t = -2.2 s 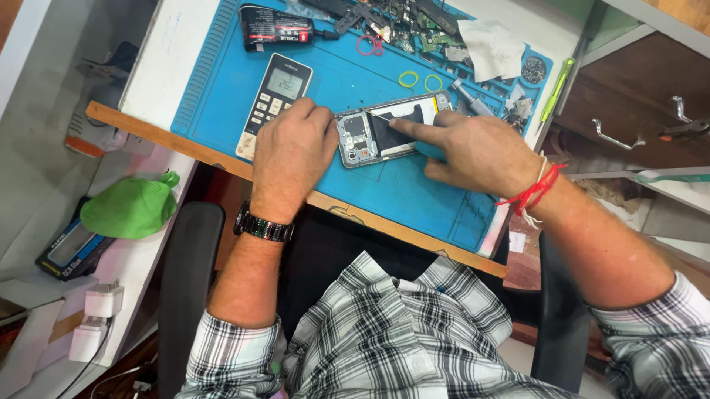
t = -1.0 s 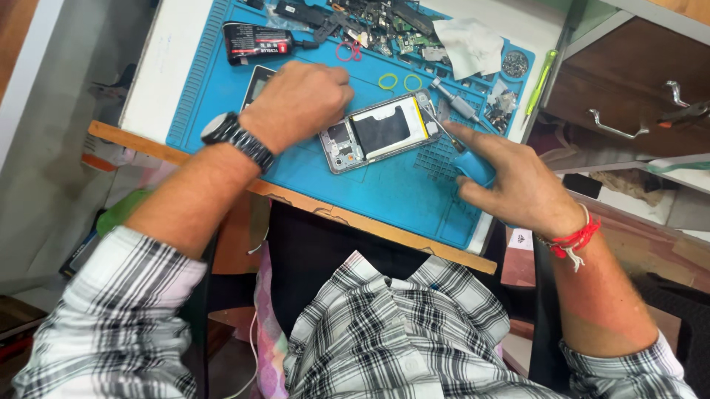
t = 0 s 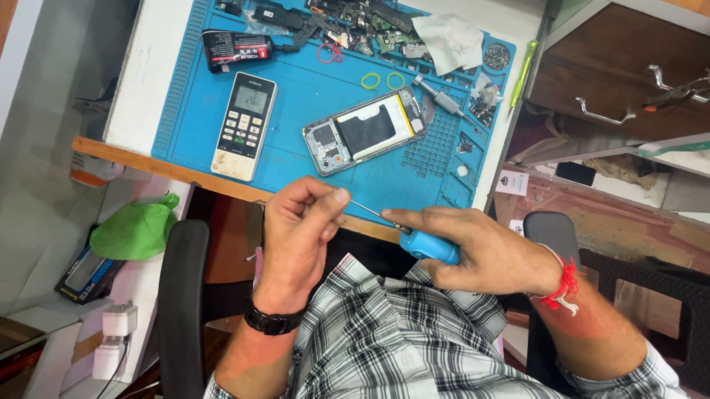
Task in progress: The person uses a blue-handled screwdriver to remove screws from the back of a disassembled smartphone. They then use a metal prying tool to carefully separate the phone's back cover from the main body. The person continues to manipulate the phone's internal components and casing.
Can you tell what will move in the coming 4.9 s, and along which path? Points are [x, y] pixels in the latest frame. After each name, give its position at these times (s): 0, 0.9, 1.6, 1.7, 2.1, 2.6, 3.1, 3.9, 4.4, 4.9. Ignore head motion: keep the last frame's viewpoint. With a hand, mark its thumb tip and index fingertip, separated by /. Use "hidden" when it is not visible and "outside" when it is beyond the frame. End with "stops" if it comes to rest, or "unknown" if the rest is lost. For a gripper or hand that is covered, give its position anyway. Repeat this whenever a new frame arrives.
blue-handled electric screwdriver tool: [427, 246] [411, 131] [397, 138] [402, 128] [387, 131] [386, 135] [393, 142] [403, 155] [409, 165] [401, 154]
left hand: [342, 196]/[339, 202] [329, 183]/[312, 175] [355, 156]/[322, 128] [378, 170]/[324, 117] [389, 189]/[332, 114] unknown
right hand: [428, 273]/[387, 212] [408, 152]/[396, 110] [373, 147]/[390, 104] [387, 138]/[387, 94] [380, 138]/[356, 96] [379, 145]/[353, 98] [387, 154]/[358, 107] [398, 167]/[367, 124] [404, 177]/[370, 132] [396, 168]/[366, 123]

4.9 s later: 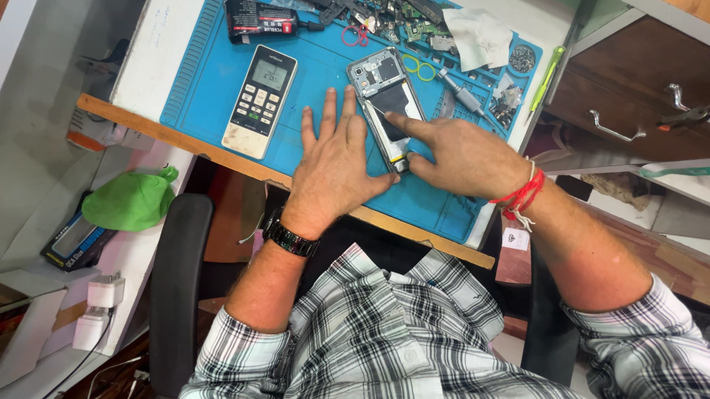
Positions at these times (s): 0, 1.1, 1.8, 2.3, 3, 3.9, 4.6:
left hand: [392, 183]/[356, 120] [392, 181]/[380, 120] [394, 180]/[384, 135] stops

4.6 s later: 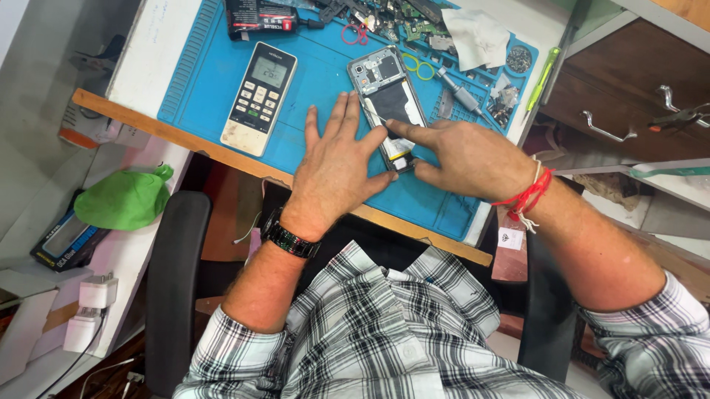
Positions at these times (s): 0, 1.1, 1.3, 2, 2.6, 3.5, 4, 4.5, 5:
blue-handled electric screwdriver tool: [427, 155] [429, 166] [430, 169] [424, 167] [429, 173] [436, 196] [426, 187] [420, 181] [433, 196]
left hand: [391, 178]/[382, 134] [390, 179]/[356, 106] [391, 178]/[356, 106] [391, 179]/[357, 106] [391, 178]/[353, 99] [392, 179]/[363, 107] [391, 178]/[359, 111] [390, 178]/[357, 109] [389, 178]/[367, 114]
right hand: [418, 168]/[388, 118] [419, 178]/[392, 127] [423, 181]/[394, 133] [417, 179]/[393, 128] [421, 184]/[394, 133] [428, 205]/[404, 154] [418, 199]/[398, 145] [412, 192]/[393, 136] [426, 207]/[403, 155]

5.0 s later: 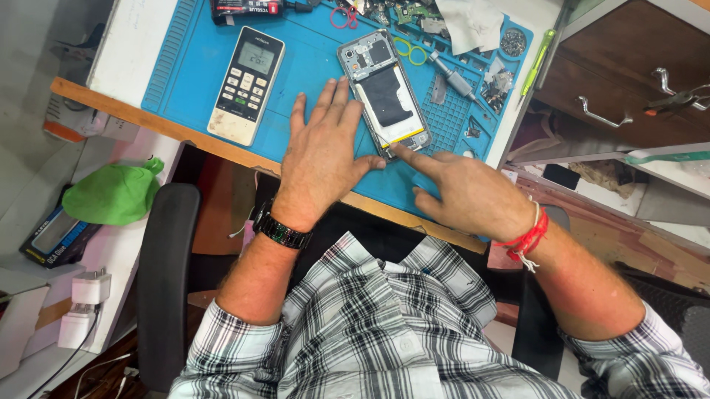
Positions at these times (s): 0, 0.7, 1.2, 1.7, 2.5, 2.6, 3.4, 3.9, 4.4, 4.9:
blue-handled electric screwdriver tool: [427, 185] [443, 199] [451, 207] [452, 206] [436, 203] [436, 203] [431, 195] [425, 192] [445, 194] [413, 134]
left hand: [382, 167]/[359, 102] [378, 162]/[358, 100] [375, 156]/[356, 106] [374, 154]/[357, 107] [372, 146]/[357, 106] [373, 148]/[357, 106] [386, 158]/[356, 99] stops
right hand: [420, 196]/[396, 143] [436, 214]/[404, 158] [437, 223]/[406, 170] [439, 224]/[408, 169] [429, 216]/[403, 162] [428, 215]/[403, 161] [423, 205]/[401, 151] [418, 204]/[397, 152] [438, 205]/[408, 153] [404, 144]/[386, 87]

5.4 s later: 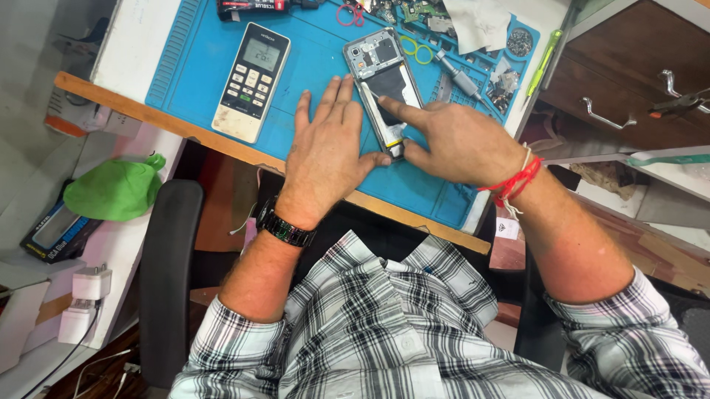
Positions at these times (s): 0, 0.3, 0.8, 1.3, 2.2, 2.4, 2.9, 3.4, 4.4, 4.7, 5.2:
blue-handled electric screwdriver tool: [415, 135] [422, 143] [411, 133] [401, 116] [406, 118] [400, 115] [398, 120] [389, 112] [388, 112] [388, 112] [392, 118]
right hand: [408, 147]/[384, 95] [415, 154]/[391, 103] [404, 145]/[382, 93] [395, 126]/[373, 73] [402, 131]/[376, 75] [397, 126]/[373, 72] [394, 132]/[374, 79] [384, 120]/[368, 62] [383, 120]/[367, 62] [383, 120]/[367, 63] [381, 127]/[364, 68]

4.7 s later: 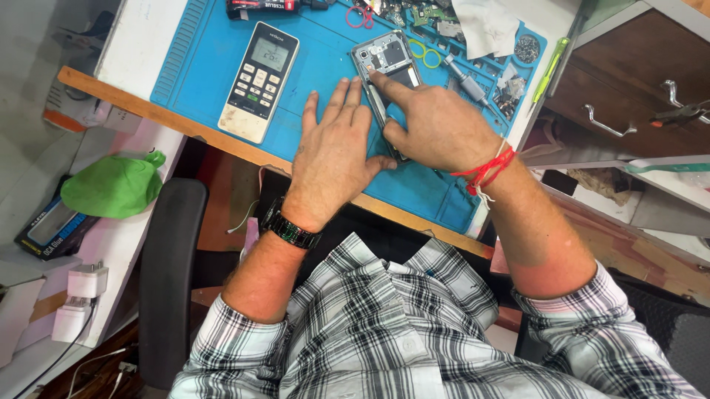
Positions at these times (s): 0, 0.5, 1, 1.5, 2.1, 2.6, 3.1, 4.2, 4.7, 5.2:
opened smartphone with exposed battery: [393, 95] [393, 95] [393, 95] [393, 95] [393, 95] [393, 95] [393, 95] [395, 92] [378, 107] [398, 116]
blue-handled electric screwdriver tool: [397, 115] [402, 121] [467, 140] [487, 145] [493, 148] [489, 192] [439, 271] [490, 205] [481, 203] [412, 174]
left hand: [389, 166]/[365, 118] [390, 152]/[363, 112] [341, 52]/[341, 56] [354, 84]/[344, 84] [353, 98]/[353, 98] [419, 283]/[414, 269] [359, 235]/[360, 238] [435, 93]/[384, 72] [384, 141]/[402, 82] [345, 151]/[325, 104]
right hand: [393, 123]/[377, 66] [391, 130]/[375, 71] [449, 146]/[448, 81] [469, 153]/[471, 87] [478, 156]/[483, 87] [473, 208]/[451, 142] [436, 293]/[392, 237] [485, 211]/[470, 167] [476, 208]/[465, 161] [403, 174]/[388, 118]

